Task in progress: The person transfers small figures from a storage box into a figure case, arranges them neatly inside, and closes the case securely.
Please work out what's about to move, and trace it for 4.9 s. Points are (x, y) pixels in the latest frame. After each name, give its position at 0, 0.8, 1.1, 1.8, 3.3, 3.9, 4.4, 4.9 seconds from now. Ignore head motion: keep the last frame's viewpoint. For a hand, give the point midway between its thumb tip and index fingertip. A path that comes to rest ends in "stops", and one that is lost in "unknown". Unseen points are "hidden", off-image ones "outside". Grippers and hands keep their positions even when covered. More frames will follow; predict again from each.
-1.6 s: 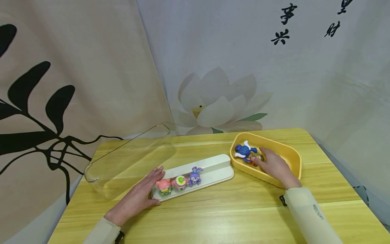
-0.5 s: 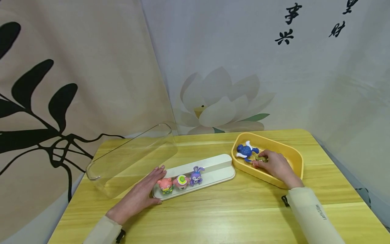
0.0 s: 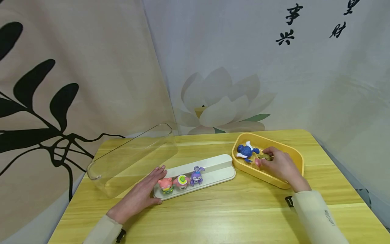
olive-green and pink figurine: (262, 158) (253, 154) (246, 155) (228, 162) (214, 171) (211, 173) (210, 175) (209, 176)
right hand: (257, 156) (248, 151) (242, 153) (222, 159) (209, 170) (204, 172) (202, 174) (202, 175)

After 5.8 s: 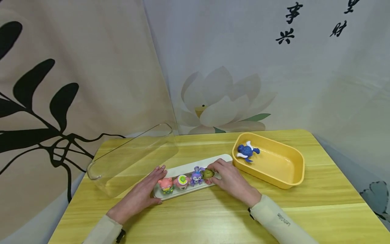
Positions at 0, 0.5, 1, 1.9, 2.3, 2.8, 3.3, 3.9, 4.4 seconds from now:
right hand: (204, 175) (214, 164) (233, 153) (249, 151) (248, 150) (244, 152) (242, 152) (242, 154) (244, 155)

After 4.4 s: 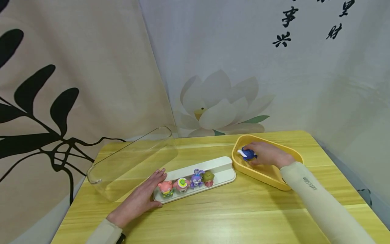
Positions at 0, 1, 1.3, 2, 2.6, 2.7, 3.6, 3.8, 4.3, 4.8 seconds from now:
blue Stitch figurine: (247, 154) (250, 151) (252, 148) (252, 149) (247, 154) (245, 155) (229, 168) (226, 170) stops
right hand: (243, 157) (245, 153) (247, 150) (248, 151) (242, 154) (241, 155) (225, 168) (223, 170) stops

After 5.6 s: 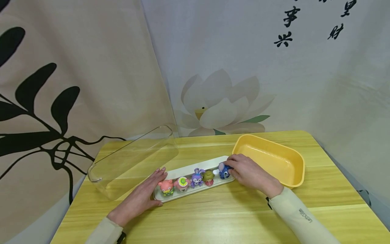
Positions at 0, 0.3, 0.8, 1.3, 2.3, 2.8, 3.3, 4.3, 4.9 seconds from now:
right hand: (223, 168) (222, 170) (222, 170) (233, 163) (241, 158) unknown

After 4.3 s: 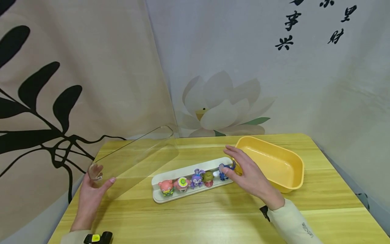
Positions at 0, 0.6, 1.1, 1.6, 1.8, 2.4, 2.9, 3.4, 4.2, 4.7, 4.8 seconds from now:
clear plastic case lid: (133, 160) (133, 157) (147, 148) (172, 150) (177, 151) (191, 158) (194, 165) (193, 167) stops
left hand: (101, 170) (101, 168) (108, 162) (129, 159) (134, 158) (147, 163) (154, 169) stops
right hand: (219, 159) (214, 155) (211, 146) (222, 141) (227, 141) (233, 147) (233, 154) (228, 154) (225, 156) stops

